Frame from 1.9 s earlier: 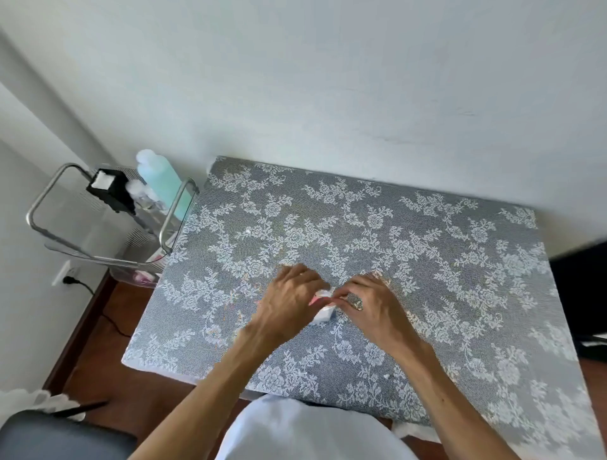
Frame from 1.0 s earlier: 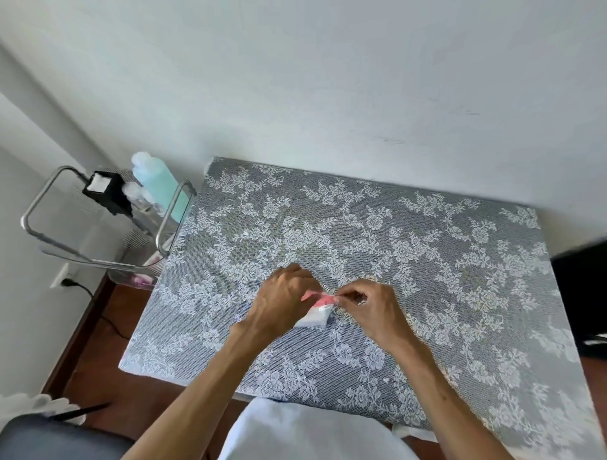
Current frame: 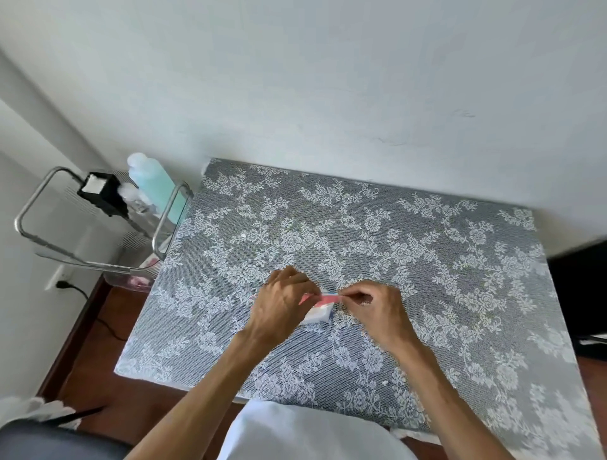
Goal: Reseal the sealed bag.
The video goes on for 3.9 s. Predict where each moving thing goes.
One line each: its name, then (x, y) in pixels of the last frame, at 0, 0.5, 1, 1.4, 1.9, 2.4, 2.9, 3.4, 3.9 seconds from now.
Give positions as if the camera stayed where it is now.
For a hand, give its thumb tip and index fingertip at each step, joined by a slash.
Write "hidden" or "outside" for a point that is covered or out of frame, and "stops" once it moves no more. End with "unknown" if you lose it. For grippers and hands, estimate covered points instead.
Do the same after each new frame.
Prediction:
left hand: (322, 296)/(317, 291) (311, 301)/(308, 295) (308, 308)/(306, 301) (312, 307)/(311, 303) (309, 300)/(304, 295) (304, 299)/(304, 290) (307, 298)/(306, 296) stops
right hand: (342, 302)/(342, 291) (338, 303)/(338, 296) (337, 309)/(340, 296) (329, 308)/(333, 296) (329, 308)/(333, 292) (325, 305)/(328, 291) (315, 303)/(321, 293) (323, 303)/(322, 289) (333, 303)/(331, 293)

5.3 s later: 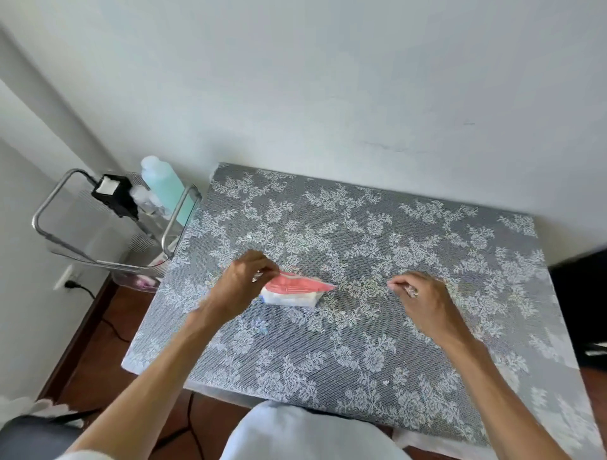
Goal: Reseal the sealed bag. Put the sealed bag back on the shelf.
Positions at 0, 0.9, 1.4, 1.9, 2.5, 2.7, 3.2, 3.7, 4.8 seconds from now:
clear zip bag with red top: (295, 291) (330, 300) (327, 305) (329, 307) (328, 306) (328, 305) (331, 299) stops
left hand: (272, 272)/(274, 268) (308, 284)/(305, 280) (304, 290)/(302, 285) (317, 289)/(315, 284) (318, 289)/(316, 285) (313, 286)/(312, 283) (312, 295)/(305, 274) (309, 275)/(301, 272) (326, 292)/(315, 264)
right hand: (393, 291)/(390, 284) (351, 294)/(354, 282) (351, 300)/(351, 289) (342, 300)/(346, 287) (353, 299)/(356, 287) (362, 297)/(363, 289) (358, 279)/(364, 260) (358, 275)/(370, 268) (333, 292)/(345, 268)

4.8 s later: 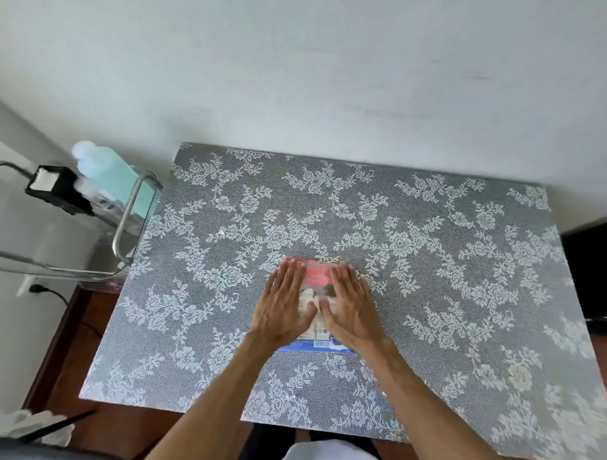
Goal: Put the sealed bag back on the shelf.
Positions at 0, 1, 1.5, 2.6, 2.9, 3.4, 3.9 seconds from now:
clear zip bag with red top: (316, 304) (313, 302) (313, 305) (309, 265) (259, 228) (31, 194) outside
left hand: (314, 297)/(300, 263) (307, 305)/(302, 278) (309, 305)/(287, 273) (285, 290)/(278, 270) (243, 262)/(220, 236) (22, 228)/outside outside
right hand: (322, 296)/(336, 265) (318, 307)/(322, 279) (317, 306)/(329, 274) (321, 292)/(329, 269) (275, 257)/(283, 236) (56, 226)/(63, 168) (7, 238)/(18, 204)

